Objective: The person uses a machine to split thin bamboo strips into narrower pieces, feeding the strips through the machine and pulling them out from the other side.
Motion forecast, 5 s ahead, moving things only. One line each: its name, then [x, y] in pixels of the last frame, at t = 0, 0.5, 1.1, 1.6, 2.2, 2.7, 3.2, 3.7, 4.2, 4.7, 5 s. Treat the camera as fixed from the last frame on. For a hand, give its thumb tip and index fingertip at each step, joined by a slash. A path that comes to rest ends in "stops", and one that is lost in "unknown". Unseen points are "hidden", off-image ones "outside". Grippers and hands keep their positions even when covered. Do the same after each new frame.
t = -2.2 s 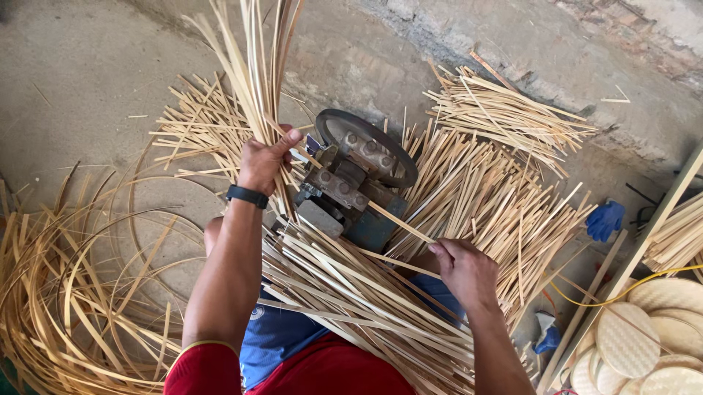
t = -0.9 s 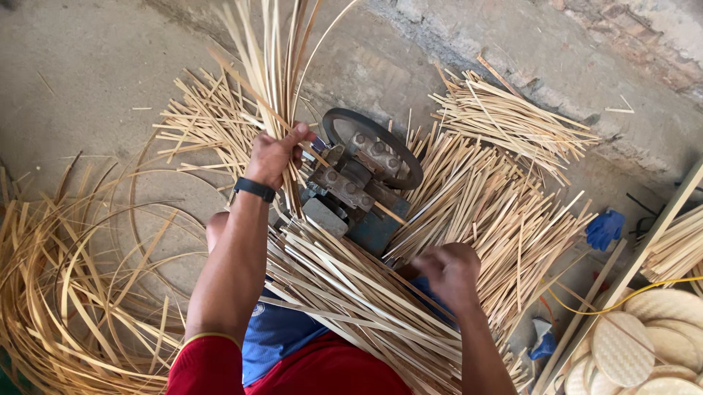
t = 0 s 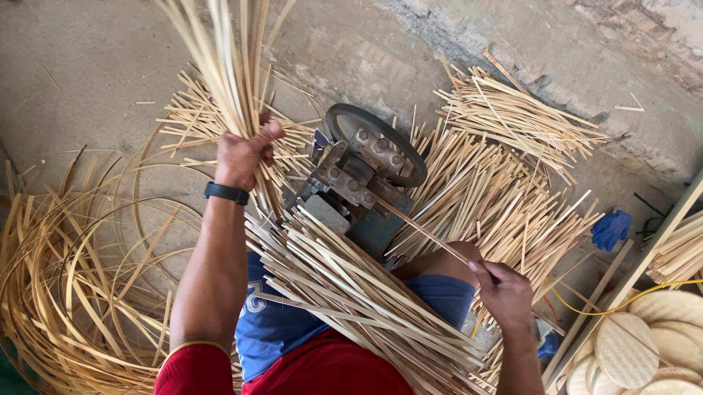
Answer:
bunch of split bamboo strips: [239, 99] [275, 92] outside outside outside outside [96, 265] [175, 256] [180, 223] stops
large bundle of flat bamboo strips: [360, 298] [360, 298] [352, 300] [372, 315] [367, 302] [355, 297] [352, 271] [348, 272] [367, 299] [381, 302] [381, 302]
single bamboo strip: [467, 261] [256, 99] hidden hidden hidden hidden hidden hidden hidden hidden hidden
left hand: [277, 125]/[270, 121] [302, 122]/[304, 123] [19, 331]/[34, 337] outside outside outside [158, 270]/[156, 274] [212, 277]/[186, 295] [186, 307]/[182, 312] [251, 198]/[239, 186] [286, 169]/[280, 160]
right hand: [474, 264]/[476, 262] [402, 277]/[405, 265] [392, 290]/[397, 265] [399, 301]/[405, 278] [405, 294]/[410, 274] [397, 289]/[402, 269] [403, 279]/[405, 260] [397, 272]/[399, 254] [423, 287]/[424, 278] [516, 285]/[516, 281] [507, 271]/[516, 283]

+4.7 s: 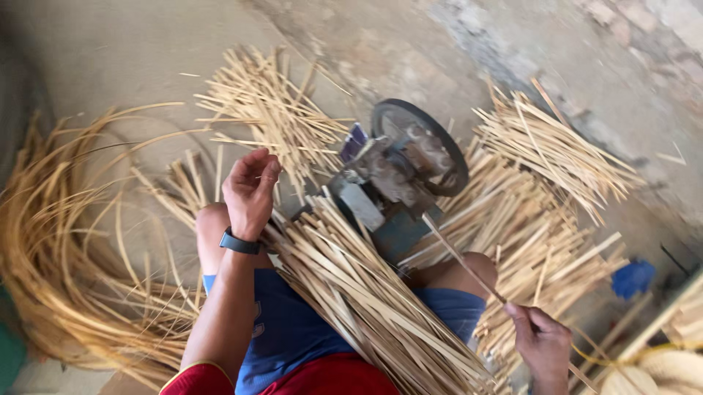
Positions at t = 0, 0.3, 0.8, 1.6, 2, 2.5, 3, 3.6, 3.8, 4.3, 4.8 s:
large bundle of flat bamboo strips: [362, 296] [362, 296] [362, 296] [388, 302] [380, 294] [388, 312] [381, 301] [391, 306] [393, 308] [379, 315] [370, 302]
single bamboo strip: [500, 298] [506, 298] [364, 118] [322, 235] [304, 285] [343, 264] [328, 245] [320, 229] [317, 223] [276, 205] [166, 104]
left hand: [275, 166]/[267, 154] [312, 147]/[308, 139] [356, 95]/[364, 97] unknown
right hand: [510, 306]/[511, 303] [502, 290]/[510, 305] [434, 256]/[471, 236] [367, 338]/[394, 270] [381, 336]/[414, 262] [404, 357]/[421, 295] [401, 348]/[419, 299] [417, 337]/[431, 289] [428, 307]/[427, 300] [430, 312]/[432, 305] [460, 266]/[458, 264]

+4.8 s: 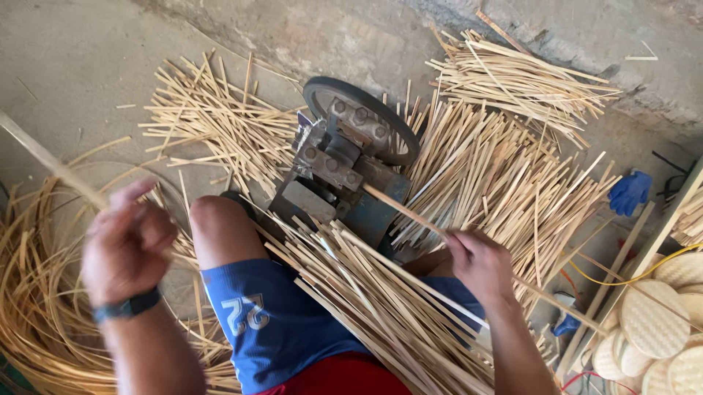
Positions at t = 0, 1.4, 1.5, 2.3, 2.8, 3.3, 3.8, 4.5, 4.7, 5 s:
small bunch of split bamboo strips: hidden hidden hidden [237, 90] [192, 98] [223, 104] [220, 94] [189, 93] [211, 90] [216, 88]
single bamboo strip: [77, 184] [414, 254] [308, 183] hidden hidden hidden hidden hidden hidden hidden
single bamboo strip: hidden hidden hidden hidden [477, 246] [414, 206] [246, 90] hidden hidden hidden
single bamboo strip: hidden hidden hidden hidden hidden hidden hidden [472, 249] [452, 226] [298, 130]
left hand: [136, 203]/[154, 191] [352, 258]/[349, 255] [281, 205]/[285, 206] [277, 111]/[288, 106] [213, 94]/[235, 101] [275, 116]/[279, 113] [270, 101]/[283, 100] [194, 81]/[215, 86] [249, 93]/[260, 105] [272, 104]/[281, 104]
right hand: [447, 237]/[445, 235] [410, 253]/[410, 251] [441, 245]/[438, 242] [421, 236]/[423, 235] [450, 235]/[449, 227] [409, 211]/[411, 203] [410, 278]/[408, 269] [441, 242]/[437, 231] [415, 212]/[412, 202] [411, 235]/[416, 226]

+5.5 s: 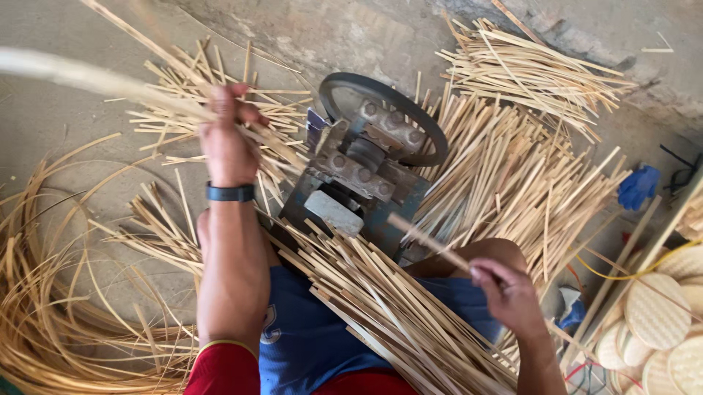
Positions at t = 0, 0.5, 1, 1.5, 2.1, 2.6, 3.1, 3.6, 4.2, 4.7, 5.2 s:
small bunch of split bamboo strips: [187, 99] [217, 98] [221, 92] [181, 97] [218, 86] [167, 95] [220, 87] [214, 76] [214, 86] [223, 85] [197, 91]
single bamboo strip: [483, 276] [484, 242] [249, 93] hidden hidden hidden hidden hidden hidden hidden hidden
single bamboo strip: hidden hidden hidden [485, 264] [301, 130] hidden hidden hidden hidden hidden hidden
single bamboo strip: hidden hidden hidden hidden hidden [492, 273] [492, 237] [225, 74] hidden hidden hidden
single bamboo strip: hidden hidden hidden hidden hidden hidden hidden [405, 260] [470, 235] [248, 89] hidden
left hand: [221, 88]/[246, 90] [260, 104]/[269, 107] [266, 96]/[285, 103] [208, 91]/[237, 95] [278, 100]/[288, 105] [192, 88]/[224, 96] [263, 100]/[268, 108] [262, 95]/[279, 103] [264, 102]/[263, 108] [275, 97]/[285, 108] [229, 93]/[249, 106]
right hand: [472, 272]/[467, 264] [444, 219]/[438, 215] [421, 295]/[417, 280] [455, 247]/[450, 239] [430, 244]/[437, 233] [449, 247]/[443, 235] [409, 205]/[413, 200] [417, 274]/[418, 269] [426, 219]/[426, 210] [413, 294]/[413, 290] [432, 218]/[428, 213]

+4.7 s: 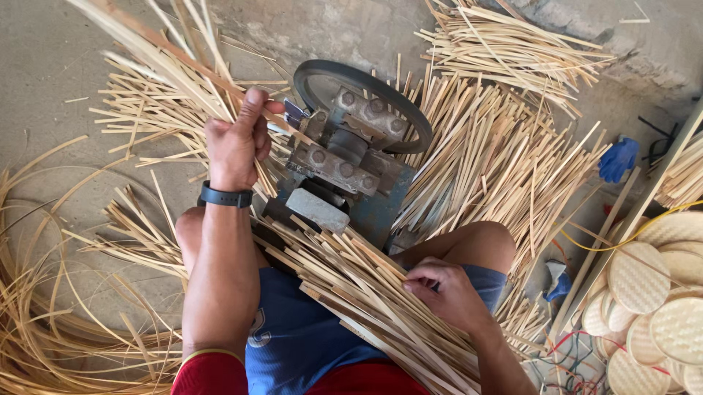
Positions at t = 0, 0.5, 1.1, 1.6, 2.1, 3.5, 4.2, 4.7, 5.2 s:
small bunch of split bamboo strips: [198, 82] [170, 89] [216, 90] [162, 83] [167, 89] [157, 79] [203, 78] [135, 88] [425, 144]
single bamboo strip: hidden [485, 242] [241, 101] hidden hidden hidden hidden hidden hidden
single bamboo strip: hidden hidden hidden hidden hidden [436, 268] [384, 187] [169, 87] hidden
left hand: [254, 92]/[267, 103] [205, 90]/[228, 103] [269, 107]/[255, 113] [191, 89]/[210, 100] [186, 88]/[190, 92] [197, 89]/[225, 94] [257, 99]/[256, 95] [195, 87]/[208, 96] [420, 268]/[406, 247]
right hand: [407, 285]/[407, 282] [423, 209]/[419, 204] [418, 235]/[416, 228] [428, 276]/[425, 267] [426, 283]/[428, 275] [428, 269]/[424, 258] [418, 210]/[416, 201] [419, 252]/[420, 237] [427, 231]/[426, 217]

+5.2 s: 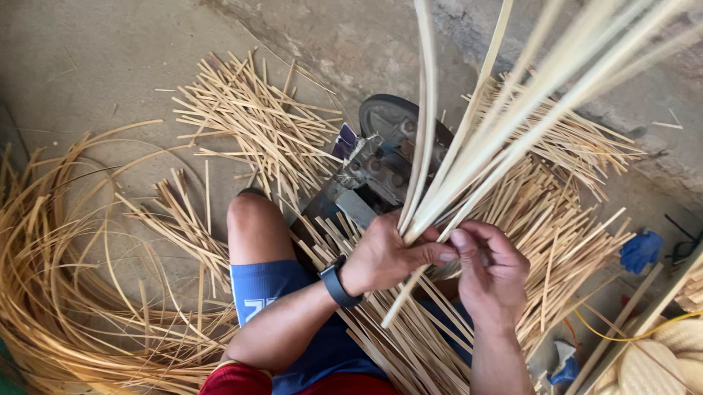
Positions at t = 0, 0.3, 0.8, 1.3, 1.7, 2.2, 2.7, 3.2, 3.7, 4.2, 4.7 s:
small bunch of split bamboo strips: [472, 154] [472, 170] [249, 76] [294, 74] [252, 71] [244, 72] [296, 72] [258, 72] [252, 83] [383, 121] [265, 70]
single bamboo strip: [489, 184] [559, 223] [516, 274] [305, 80] hidden hidden hidden hidden hidden hidden hidden
single bamboo strip: hidden hidden hidden hidden [482, 286] [499, 259] [298, 69] hidden hidden hidden hidden
single bamboo strip: hidden hidden hidden hidden hidden hidden hidden hidden hidden [632, 215] [519, 263]
left hand: [447, 261]/[437, 242] [438, 246]/[444, 234] [294, 91]/[298, 99] [329, 95]/[337, 103] [291, 82]/[299, 92] [280, 81]/[288, 92] [331, 94]/[335, 100] [296, 86]/[300, 94] [305, 122]/[306, 129] [399, 189]/[406, 191] [309, 100]/[305, 108]
right hand: [457, 233]/[458, 222] [499, 245]/[500, 232] [491, 263]/[499, 262] [439, 280]/[442, 273] [488, 291]/[482, 286] [473, 242]/[470, 241] [433, 270]/[435, 263] [460, 280]/[461, 271] [455, 261]/[458, 243] [535, 243]/[539, 231] [495, 252]/[504, 256]

